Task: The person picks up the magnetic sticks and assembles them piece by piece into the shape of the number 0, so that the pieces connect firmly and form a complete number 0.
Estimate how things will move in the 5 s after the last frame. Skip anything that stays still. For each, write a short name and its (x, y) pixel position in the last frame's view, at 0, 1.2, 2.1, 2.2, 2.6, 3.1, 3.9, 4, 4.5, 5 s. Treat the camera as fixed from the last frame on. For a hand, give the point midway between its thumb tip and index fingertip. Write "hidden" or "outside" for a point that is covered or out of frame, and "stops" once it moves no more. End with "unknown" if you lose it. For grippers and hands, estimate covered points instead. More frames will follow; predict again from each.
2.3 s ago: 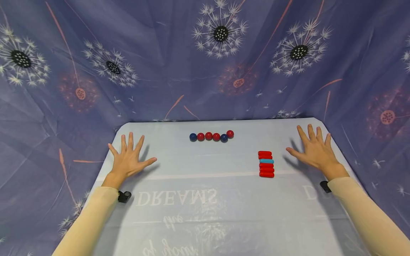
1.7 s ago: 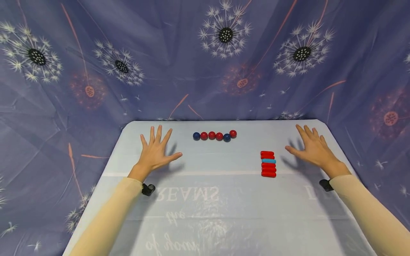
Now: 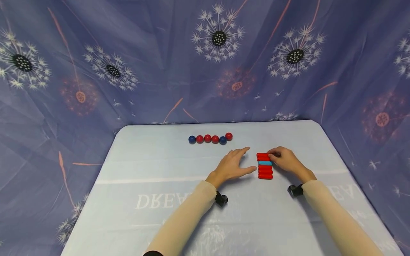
red magnetic stick: (263, 155) (243, 153) (223, 153) stops
left hand: (254, 159) (240, 153) (220, 153) stops
right hand: (270, 156) (249, 154) (228, 153) (228, 153) (228, 153) (234, 140) (230, 134) (231, 135) (231, 135) (236, 139)

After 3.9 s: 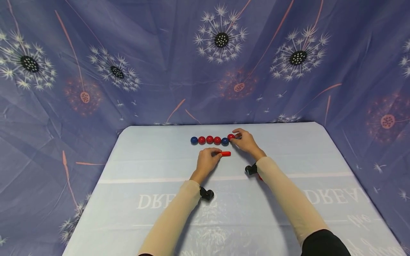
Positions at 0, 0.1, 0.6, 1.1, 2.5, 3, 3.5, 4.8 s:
red magnetic ball: (231, 137) (231, 137) (231, 137) (236, 141) (234, 151) (234, 151) (235, 151) (239, 151)
left hand: (222, 153) (222, 153) (222, 153) (222, 153) (222, 153) (222, 153) (222, 150) (228, 143)
right hand: (233, 136) (233, 136) (234, 136) (238, 141) (236, 151) (235, 152) (236, 152) (240, 152)

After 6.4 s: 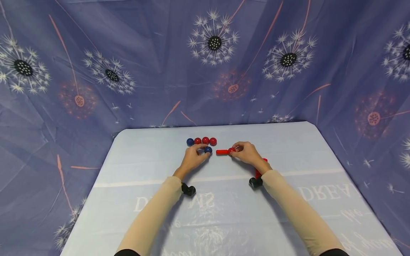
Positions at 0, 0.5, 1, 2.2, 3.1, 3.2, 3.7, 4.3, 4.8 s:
red magnetic stick: (222, 152) (219, 153) (217, 153) (217, 155) (217, 154) (217, 154) (217, 154) (216, 154) (212, 153)
red magnetic ball: (231, 151) (229, 152) (227, 152) (227, 154) (227, 154) (227, 154) (227, 154) (225, 154) (222, 152)
right hand: (232, 152) (229, 153) (227, 152) (228, 154) (229, 154) (228, 154) (229, 154) (227, 154) (224, 152)

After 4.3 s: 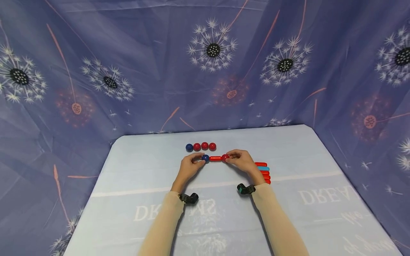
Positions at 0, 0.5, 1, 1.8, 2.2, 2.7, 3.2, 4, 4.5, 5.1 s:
red magnetic stick: (261, 164) (261, 164) (261, 164) (261, 164) (261, 164) (261, 164) (258, 162) (252, 158) (238, 159) (222, 162)
right hand: (227, 159) (223, 156) (221, 154) (224, 154) (239, 155) (261, 160) (262, 162) (256, 159) (241, 160) (225, 165)

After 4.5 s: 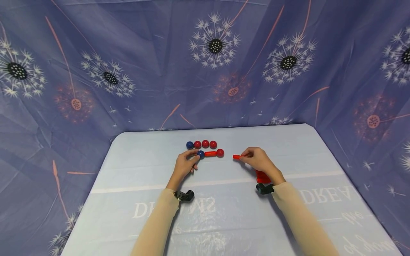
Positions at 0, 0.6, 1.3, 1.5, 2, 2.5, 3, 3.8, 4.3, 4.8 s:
red magnetic stick: (239, 158) (223, 161) (211, 161) (209, 162) (207, 161) (208, 161) (207, 162) (205, 163) stops
right hand: (242, 159) (226, 164) (213, 164) (211, 164) (209, 163) (210, 164) (209, 165) (206, 167) stops

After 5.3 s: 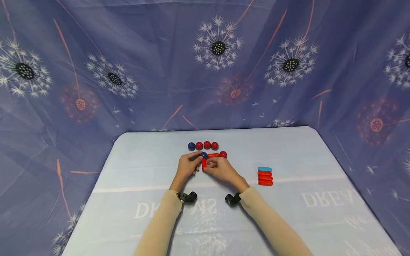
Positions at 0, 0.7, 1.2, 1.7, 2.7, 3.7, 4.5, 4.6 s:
right hand: (205, 167) (220, 160) (254, 157) (267, 162) (270, 167) (269, 164) (271, 168) (270, 168)

